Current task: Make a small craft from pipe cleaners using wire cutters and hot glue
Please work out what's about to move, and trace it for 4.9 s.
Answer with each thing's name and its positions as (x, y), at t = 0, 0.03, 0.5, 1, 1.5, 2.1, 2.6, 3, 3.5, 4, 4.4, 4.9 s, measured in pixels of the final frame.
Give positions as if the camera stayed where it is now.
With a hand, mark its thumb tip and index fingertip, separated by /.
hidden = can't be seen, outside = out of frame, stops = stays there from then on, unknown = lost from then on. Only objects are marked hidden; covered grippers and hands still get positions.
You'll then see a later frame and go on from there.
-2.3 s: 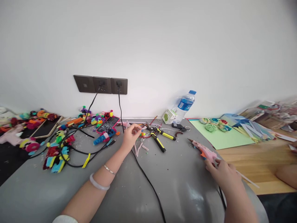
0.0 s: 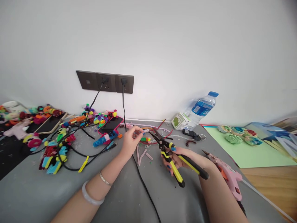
yellow and black wire cutters: (169, 152) (168, 152) (166, 152) (164, 152) (163, 152) (163, 151) (166, 142) (168, 139) (162, 139) stops
left hand: (141, 133)/(143, 133) (141, 133)/(143, 133) (142, 136)/(144, 135) (142, 137)/(145, 137) (142, 136)/(144, 136) (142, 134)/(144, 134) (142, 133)/(144, 132) (141, 130)/(144, 132) (141, 128)/(147, 133) stops
right hand: (172, 150)/(164, 159) (170, 150)/(164, 160) (165, 151)/(164, 161) (163, 154)/(164, 159) (160, 155)/(162, 158) (159, 154)/(162, 156) (163, 146)/(161, 143) (168, 145)/(164, 139) (162, 147)/(160, 141) stops

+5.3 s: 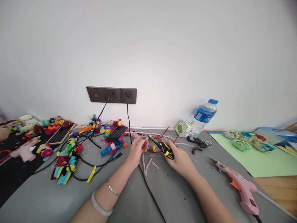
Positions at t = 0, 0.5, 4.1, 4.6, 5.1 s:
yellow and black wire cutters: (165, 149) (165, 149) (166, 145) (169, 144) (170, 144)

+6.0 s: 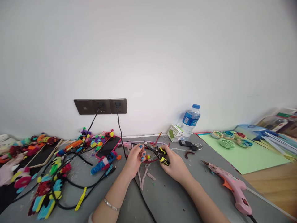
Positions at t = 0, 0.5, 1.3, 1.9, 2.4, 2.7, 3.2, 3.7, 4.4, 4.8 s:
left hand: (143, 145)/(142, 150) (141, 144)/(139, 149) (143, 146)/(140, 152) (143, 147)/(140, 153) (143, 148)/(139, 154) (143, 148)/(140, 153) (142, 148)/(138, 155) stops
right hand: (163, 161)/(159, 152) (164, 160)/(160, 149) (163, 163)/(161, 157) (163, 164)/(161, 158) (162, 166)/(159, 157) (163, 165)/(159, 156) (162, 166)/(159, 157) (161, 165)/(158, 158) (159, 165)/(157, 160) (158, 167)/(157, 160)

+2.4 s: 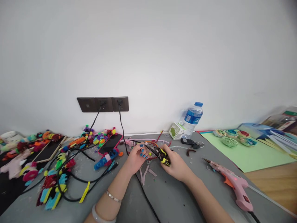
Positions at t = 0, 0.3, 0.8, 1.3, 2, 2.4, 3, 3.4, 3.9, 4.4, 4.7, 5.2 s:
left hand: (144, 145)/(141, 151) (144, 145)/(141, 150) (144, 146)/(139, 152) (142, 145)/(137, 152) (142, 141)/(140, 152) (141, 140)/(139, 151) (140, 140)/(139, 151) (141, 141)/(142, 151) (141, 141)/(141, 150) (141, 141)/(140, 152) (141, 141)/(142, 151) (143, 149)/(142, 149)

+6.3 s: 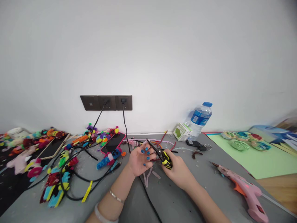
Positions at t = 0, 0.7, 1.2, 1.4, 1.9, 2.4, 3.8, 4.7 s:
yellow and black wire cutters: (164, 157) (164, 157) (164, 157) (164, 157) (163, 158) (163, 159) (183, 149) (171, 150)
short pink pipe cleaner piece: (147, 142) (148, 143) (149, 143) (148, 143) (147, 143) (146, 143) hidden (170, 172)
left hand: (146, 153)/(143, 151) (152, 151)/(147, 149) (151, 149)/(149, 149) (152, 150)/(149, 149) (145, 142)/(145, 149) (145, 142)/(144, 149) (158, 152)/(155, 163) (146, 150)/(146, 146)
right hand: (163, 164)/(162, 160) (163, 164)/(162, 159) (163, 164)/(162, 159) (164, 164)/(162, 159) (163, 165)/(161, 160) (163, 165)/(160, 159) (176, 149)/(175, 146) (171, 157)/(171, 149)

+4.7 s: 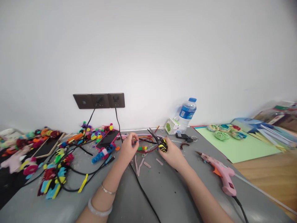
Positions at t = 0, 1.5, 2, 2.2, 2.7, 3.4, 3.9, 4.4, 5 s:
longer pink pipe cleaner piece: (141, 165) (141, 165) (141, 165) (141, 165) (141, 165) (141, 165) (140, 167) (141, 151) (148, 146)
left hand: (138, 144)/(137, 140) (150, 149)/(139, 147) (150, 148)/(138, 148) (151, 149)/(139, 148) (152, 149)/(139, 148) (149, 150)/(141, 149) (141, 163)/(142, 164) (141, 153)/(140, 153) (145, 143)/(142, 143)
right hand: (161, 149)/(161, 142) (151, 148)/(149, 149) (153, 148)/(149, 149) (153, 148)/(150, 149) (154, 149)/(152, 152) (161, 143)/(160, 148) (157, 145)/(156, 147) (159, 146)/(153, 145) (151, 150)/(150, 147)

